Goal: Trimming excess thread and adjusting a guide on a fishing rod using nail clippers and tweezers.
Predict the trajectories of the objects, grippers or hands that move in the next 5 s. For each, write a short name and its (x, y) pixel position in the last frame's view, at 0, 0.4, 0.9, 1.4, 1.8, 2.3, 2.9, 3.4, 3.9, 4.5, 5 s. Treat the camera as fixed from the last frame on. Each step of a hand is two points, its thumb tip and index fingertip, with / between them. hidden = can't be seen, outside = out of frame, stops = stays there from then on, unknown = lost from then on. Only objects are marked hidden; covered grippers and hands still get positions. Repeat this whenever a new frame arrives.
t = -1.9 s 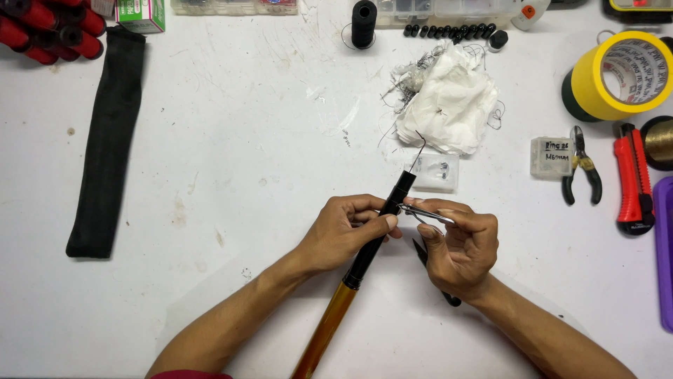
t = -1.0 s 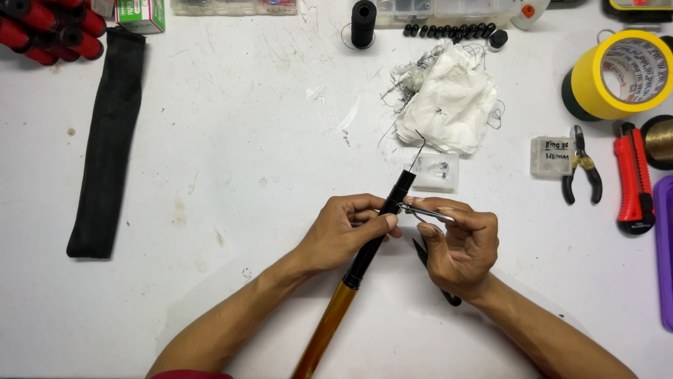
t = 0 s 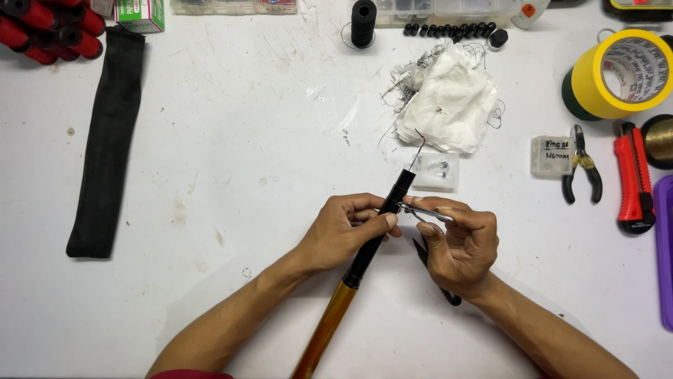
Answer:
left hand: (395, 220)/(400, 210) (395, 219)/(401, 210) (395, 220)/(400, 210) (394, 218)/(399, 210) (394, 219)/(399, 210) (388, 209)/(399, 213) (388, 209)/(397, 217) (387, 208)/(396, 218) (388, 209)/(395, 218) (389, 212)/(396, 219) (392, 215)/(396, 218)

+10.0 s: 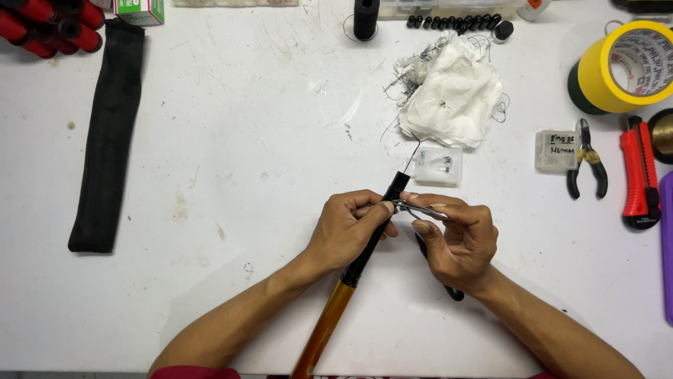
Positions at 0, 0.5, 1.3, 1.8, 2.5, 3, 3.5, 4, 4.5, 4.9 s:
black and amber telescopic fishing rod: (350, 276) (350, 276) (351, 276) (351, 277) (351, 276) (312, 265) (293, 263) stops
silver nail clippers: (422, 210) (421, 210) (422, 210) (426, 209) (429, 205) (429, 166) (364, 123) (358, 122) stops
left hand: (392, 205)/(397, 213) (392, 205)/(397, 213) (390, 206)/(396, 214) (391, 206)/(397, 215) (394, 212)/(396, 213) (336, 188)/(344, 188) (311, 182)/(320, 182) stops
right hand: (415, 220)/(434, 210) (415, 220)/(435, 210) (415, 222)/(434, 210) (418, 223)/(438, 208) (421, 221)/(445, 202) (425, 180)/(448, 154) (363, 137)/(372, 113) (358, 133)/(366, 111) (358, 138)/(367, 115) (356, 138)/(363, 116)

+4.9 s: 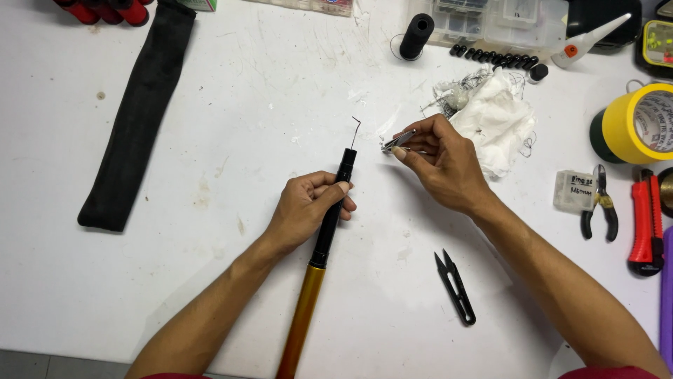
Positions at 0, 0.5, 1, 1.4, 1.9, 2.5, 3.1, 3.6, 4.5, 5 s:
black and amber telescopic fishing rod: (317, 264) (316, 264) (316, 263) (317, 264) (317, 264) (317, 264) (325, 267) (365, 276) stops
silver nail clippers: (400, 141) (400, 141) (394, 140) (394, 143) (395, 143) (395, 143) (464, 168) (514, 201) (499, 197) (499, 197)
left hand: (346, 187)/(352, 188) (345, 186)/(351, 188) (344, 186)/(351, 188) (345, 186)/(351, 188) (344, 186)/(350, 188) (344, 186)/(350, 188) (359, 192)/(362, 191) (415, 215)/(415, 202) (414, 212)/(417, 197) (413, 213)/(418, 197)
right hand: (398, 152)/(407, 132) (400, 152)/(409, 132) (394, 151)/(403, 131) (394, 155)/(402, 135) (394, 151)/(402, 134) (395, 148)/(403, 134) (470, 178)/(482, 162) (510, 205)/(528, 201) (498, 205)/(514, 201) (498, 205)/(513, 201)

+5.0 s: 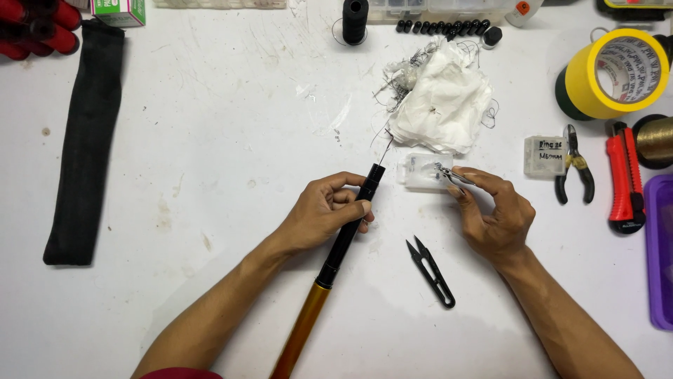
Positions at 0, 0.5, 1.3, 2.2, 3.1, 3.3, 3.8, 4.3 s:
black and amber telescopic fishing rod: (328, 273) (328, 272) (340, 280) (349, 282) (354, 287) stops
silver nail clippers: (457, 177) (460, 178) (454, 201) (464, 214) (439, 224) (437, 224) stops
left hand: (369, 207)/(375, 188) (366, 211)/(376, 185) (377, 231)/(398, 198) (400, 204)/(415, 209) (404, 217)/(411, 215) stops
right hand: (458, 185)/(472, 180) (460, 185)/(474, 180) (449, 212)/(467, 204) (455, 224)/(479, 217) (430, 232)/(454, 229) (431, 231)/(453, 228) (427, 234)/(450, 233) (424, 233)/(448, 232)

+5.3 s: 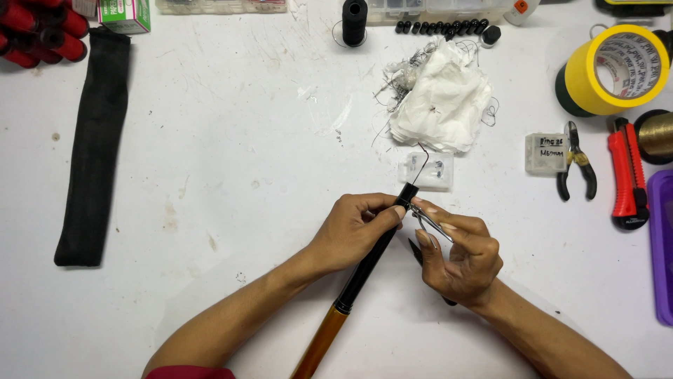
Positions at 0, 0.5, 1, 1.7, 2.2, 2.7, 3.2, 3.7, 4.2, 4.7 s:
right hand: (422, 229)/(445, 228) (421, 229)/(445, 228) (420, 229)/(444, 229) (422, 230)/(446, 229) (423, 230)/(448, 227) (429, 233)/(460, 225) (427, 234)/(453, 226) stops

